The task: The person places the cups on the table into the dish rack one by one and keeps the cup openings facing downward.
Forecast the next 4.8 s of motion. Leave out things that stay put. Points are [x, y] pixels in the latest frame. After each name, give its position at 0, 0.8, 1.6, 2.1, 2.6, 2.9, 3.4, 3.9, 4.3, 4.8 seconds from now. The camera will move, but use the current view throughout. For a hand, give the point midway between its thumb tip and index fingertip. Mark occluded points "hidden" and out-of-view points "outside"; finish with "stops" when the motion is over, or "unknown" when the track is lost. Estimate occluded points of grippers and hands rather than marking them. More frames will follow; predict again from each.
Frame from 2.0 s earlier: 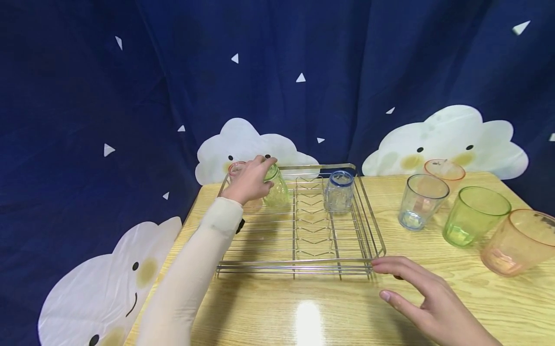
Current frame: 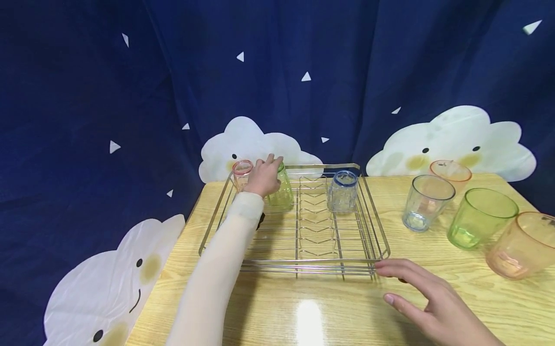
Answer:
left hand: [283, 169] [284, 161] [283, 192] [289, 222] [296, 235] [295, 236] [297, 238] [297, 238] [299, 241] [299, 243]
right hand: [381, 283] [387, 278] [395, 268] [400, 263] [410, 245] [417, 233] [422, 215] [422, 203] stops

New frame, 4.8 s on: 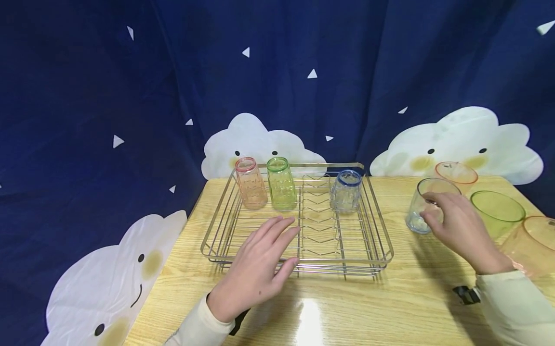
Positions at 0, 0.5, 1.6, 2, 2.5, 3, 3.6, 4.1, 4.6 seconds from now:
tall blue translucent plastic cup: [428, 204] [425, 206] [429, 205] [435, 199] [447, 193] [450, 196] [410, 209] [382, 222] [362, 229]
right hand: [425, 205] [419, 215] [432, 207] [442, 203] [458, 201] [469, 203] [443, 217] [417, 224] [400, 231]

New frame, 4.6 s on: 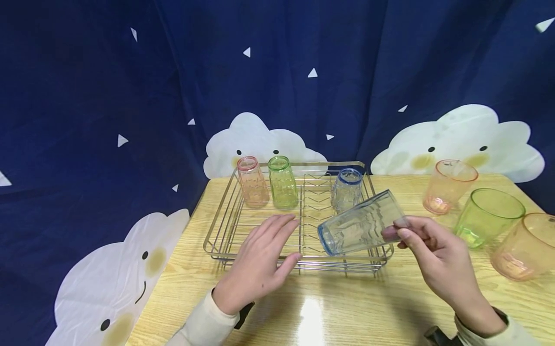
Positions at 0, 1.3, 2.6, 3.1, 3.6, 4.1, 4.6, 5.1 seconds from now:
tall blue translucent plastic cup: [361, 225] [335, 232] [333, 230] [324, 230] [321, 230] [312, 223] [284, 211] [265, 207]
left hand: [303, 237] [310, 243] [308, 238] [304, 235] [305, 233] [295, 225] [272, 209] [260, 199]
right hand: [399, 228] [375, 242] [372, 243] [363, 246] [361, 246] [364, 244] [374, 244] [376, 246]

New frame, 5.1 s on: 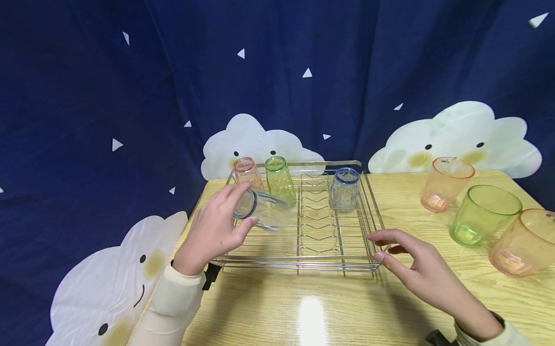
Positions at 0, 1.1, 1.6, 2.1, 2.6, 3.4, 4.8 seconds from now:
tall blue translucent plastic cup: [261, 209] [248, 203] [247, 203] [246, 203] [248, 203] [247, 203] [240, 200]
left hand: [256, 201] [248, 188] [248, 186] [248, 186] [249, 185] [248, 185] [260, 184]

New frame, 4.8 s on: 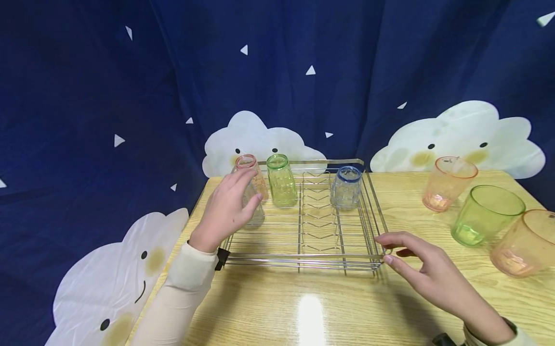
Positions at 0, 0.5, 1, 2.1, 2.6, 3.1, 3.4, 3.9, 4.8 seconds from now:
green translucent plastic cup: [487, 215] [487, 215] [487, 215] [487, 215] [487, 215] [487, 215] [487, 215] [487, 215] [464, 214]
left hand: [262, 182] [280, 207] [290, 222] [296, 228] [296, 230] [294, 232] stops
right hand: [382, 250] [385, 248] [393, 245] [433, 221] [451, 209] [465, 206] [463, 208] [466, 210] [465, 220]

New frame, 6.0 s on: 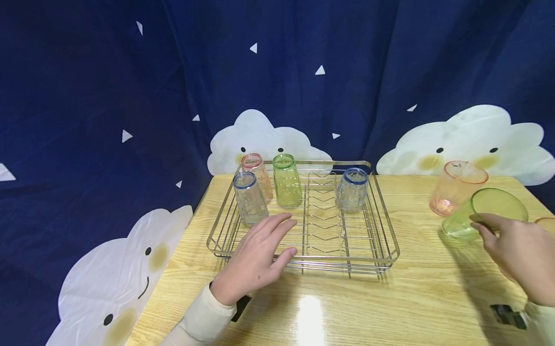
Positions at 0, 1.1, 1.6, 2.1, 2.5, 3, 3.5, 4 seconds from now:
green translucent plastic cup: [480, 214] [484, 205] [473, 207] [461, 212] [444, 220] [425, 234] [395, 240] [372, 242]
left hand: [298, 235] [301, 235] [301, 236] [301, 237] [303, 237] [307, 239] [310, 240] [312, 241]
right hand: [477, 221] [480, 220] [478, 229] [470, 234] [453, 242] [435, 258] [414, 261] [399, 263]

